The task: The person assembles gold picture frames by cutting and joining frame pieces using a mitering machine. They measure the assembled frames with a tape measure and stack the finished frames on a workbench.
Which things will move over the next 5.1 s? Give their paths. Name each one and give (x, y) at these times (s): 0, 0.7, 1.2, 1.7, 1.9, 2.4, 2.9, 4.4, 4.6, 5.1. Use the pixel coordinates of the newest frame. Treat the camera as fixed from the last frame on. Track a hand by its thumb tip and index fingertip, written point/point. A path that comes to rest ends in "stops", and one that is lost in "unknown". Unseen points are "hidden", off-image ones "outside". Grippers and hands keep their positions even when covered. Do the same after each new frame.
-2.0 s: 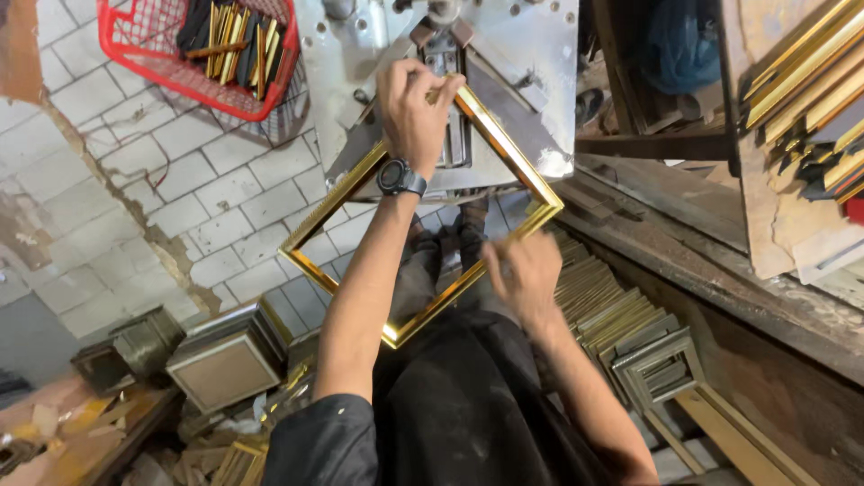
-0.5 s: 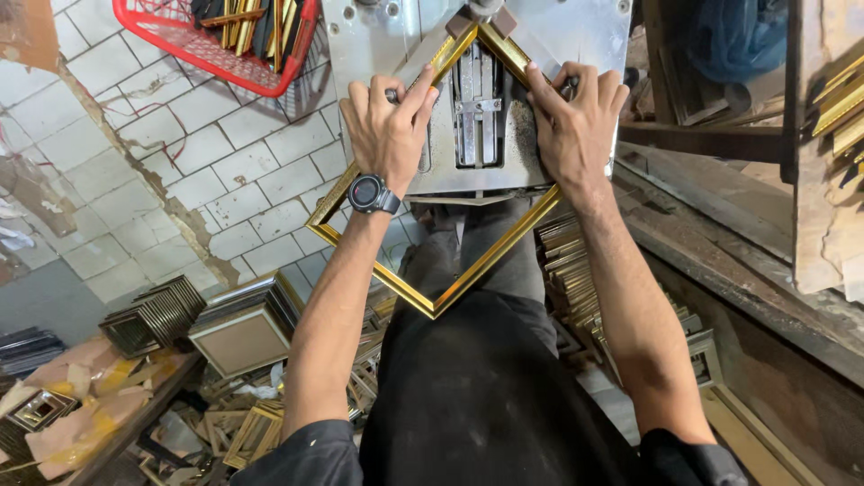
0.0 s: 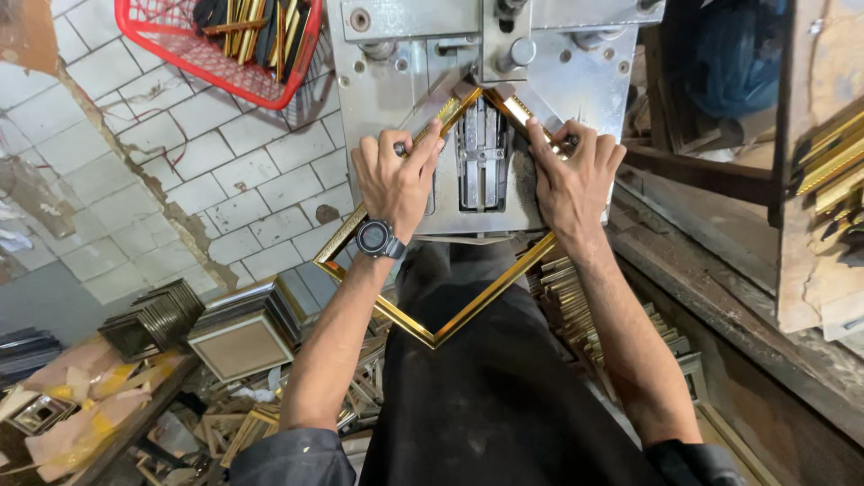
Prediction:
gold picture frame: (456, 219) (459, 223) outside outside outside stops
short gold frame strip: hidden hidden hidden outside outside outside (450, 182) (430, 140) (431, 152) (431, 142)
long gold frame strip: hidden hidden hidden hidden hidden outside (638, 236) (574, 162) (576, 179) (579, 171)
left hand: (440, 140)/(441, 116) (380, 230)/(355, 246) outside outside outside outside (441, 216)/(434, 191) (446, 144)/(447, 123) stops
right hand: (546, 144)/(535, 114) (548, 236)/(547, 226) outside outside outside outside (639, 255)/(641, 229) (544, 144)/(544, 118) (558, 155)/(542, 126) (560, 148)/(544, 118)

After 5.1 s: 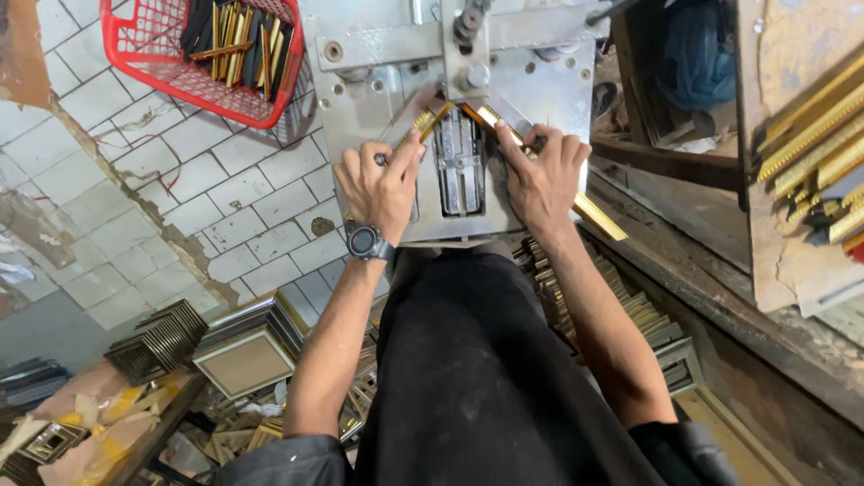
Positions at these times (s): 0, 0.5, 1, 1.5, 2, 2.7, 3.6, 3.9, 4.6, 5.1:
short gold frame strip: (402, 151) (403, 166) (403, 195) (403, 195) (403, 195) (438, 224) (427, 190) (429, 182) (428, 197) (432, 183)
long gold frame strip: (543, 170) (517, 179) (558, 204) (558, 204) (558, 204) (562, 243) (521, 217) (516, 210) (526, 217) (520, 204)
short gold frame strip: hidden hidden outside outside (622, 233) (415, 209) (422, 156) (422, 148) (425, 168) (428, 151)
long gold frame strip: hidden hidden outside outside outside (593, 279) (559, 174) (562, 171) (566, 182) (564, 170)
left hand: (419, 151)/(417, 134) (405, 192)/(399, 167) (854, 86)/outside outside (588, 237)/(583, 218) (419, 209)/(415, 190) (435, 163)/(430, 144) (434, 158)/(431, 140) (440, 173)/(437, 153) (441, 160)/(440, 141)
right hand: (519, 148)/(500, 122) (491, 189)/(496, 153) outside outside outside (557, 252)/(550, 229) (532, 155)/(526, 136) (530, 147)/(526, 126) (526, 161)/(526, 141) (539, 151)/(527, 126)

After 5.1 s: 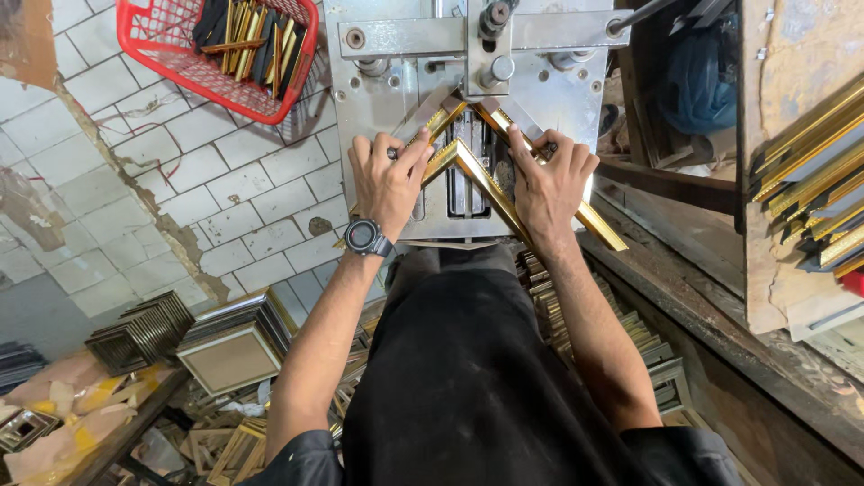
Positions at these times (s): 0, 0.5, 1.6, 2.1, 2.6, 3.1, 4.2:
gold picture frame: hidden hidden (445, 225) (448, 219) (444, 235) (443, 242) (406, 291)
short gold frame strip: (419, 178) (400, 196) hidden hidden hidden hidden hidden
long gold frame strip: (505, 207) (516, 223) hidden hidden hidden hidden hidden
short gold frame strip: (416, 146) (414, 164) hidden hidden hidden hidden hidden
long gold frame strip: (549, 175) (558, 195) hidden hidden hidden hidden hidden
left hand: (429, 156)/(428, 137) (498, 255)/(515, 215) (379, 201)/(385, 170) (423, 151)/(417, 130) (431, 149)/(403, 115) (429, 162)/(423, 151) (312, 348)/(318, 342)
right hand: (527, 155)/(516, 129) (528, 170)/(542, 140) (512, 152)/(511, 130) (513, 155)/(506, 129) (506, 156)/(514, 143) (507, 171)/(517, 170) (437, 253)/(451, 223)

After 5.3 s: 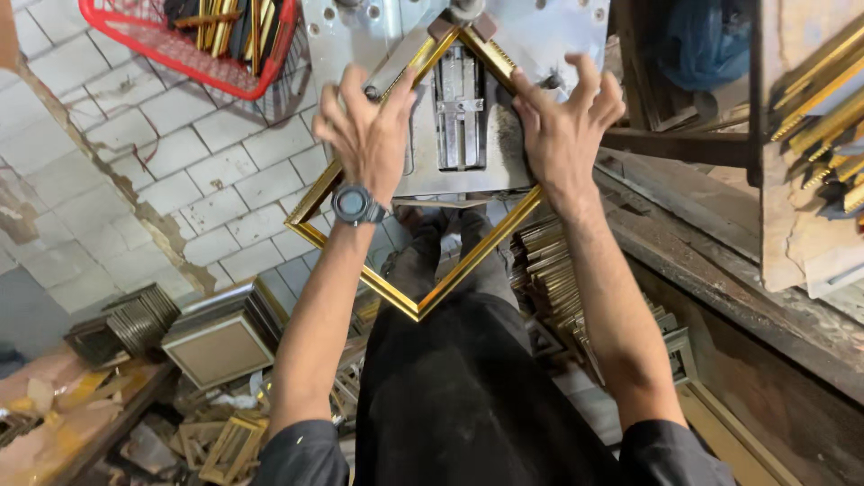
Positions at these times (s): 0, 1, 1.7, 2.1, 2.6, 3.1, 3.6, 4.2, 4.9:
gold picture frame: (443, 175) (444, 180) (439, 167) (439, 184) (506, 159) outside outside stops
short gold frame strip: hidden hidden hidden hidden outside outside outside (549, 157) (409, 86)
long gold frame strip: hidden hidden hidden hidden hidden hidden outside outside (566, 141)
left hand: (411, 102)/(407, 76) (424, 84)/(414, 58) (418, 85)/(413, 66) (406, 126)/(357, 65) (458, 217)/(414, 189) outside outside (539, 189)/(526, 163) (417, 96)/(415, 69)
right hand: (522, 102)/(523, 83) (514, 94)/(520, 74) (509, 96)/(521, 93) (531, 109)/(541, 91) (586, 249)/(565, 238) outside outside outside (554, 155)/(559, 124)

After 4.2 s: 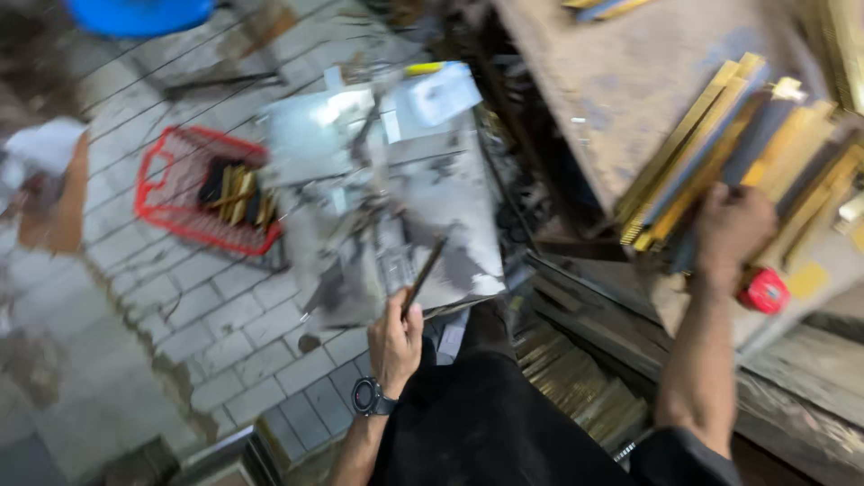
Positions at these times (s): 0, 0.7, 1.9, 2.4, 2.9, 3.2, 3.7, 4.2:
short gold frame strip: (423, 277) (333, 238) (332, 229) (336, 234) (339, 235) (343, 230) (340, 252) (340, 252)
long gold frame strip: (736, 175) (457, 261) (449, 240) (454, 248) (453, 248) (454, 247) (469, 249) (469, 249)
left hand: (416, 299)/(407, 282) (340, 244)/(334, 228) (345, 233)/(337, 218) (348, 236)/(343, 222) (350, 235)/(345, 222) (348, 244)/(342, 232) (451, 242)/(452, 231) outside
right hand: (732, 187)/(748, 183) (445, 272)/(441, 252) (413, 228)/(409, 211) (424, 233)/(416, 216) (420, 232)/(413, 214) (413, 237)/(407, 219) (642, 242)/(636, 242) (754, 236)/(804, 235)

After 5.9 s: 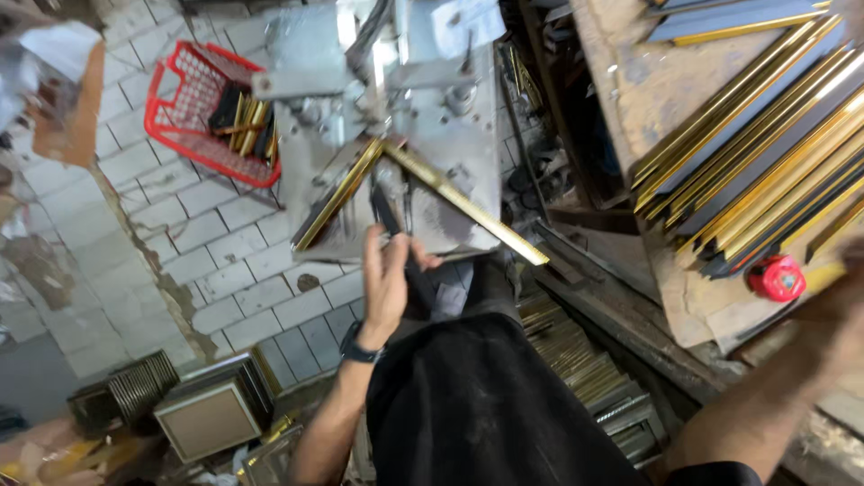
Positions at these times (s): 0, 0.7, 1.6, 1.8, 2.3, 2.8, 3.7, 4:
short gold frame strip: (337, 196) (327, 224) (339, 217) (343, 215) (343, 209) (341, 214) (338, 218) (328, 254)
long gold frame strip: (466, 203) (449, 260) (442, 239) (445, 240) (443, 236) (446, 237) (443, 242) (434, 255)
short gold frame strip: (396, 236) (302, 222) (338, 181) (341, 178) (342, 171) (337, 180) (333, 183) (331, 203)
long gold frame strip: hidden (454, 255) (448, 205) (451, 202) (450, 197) (451, 202) (448, 204) (452, 217)
left hand: (404, 237)/(406, 221) (315, 234)/(310, 216) (352, 183)/(346, 168) (351, 184)/(346, 166) (351, 180)/(347, 164) (352, 184)/(348, 170) (351, 183)/(347, 167) (383, 223)/(381, 199)

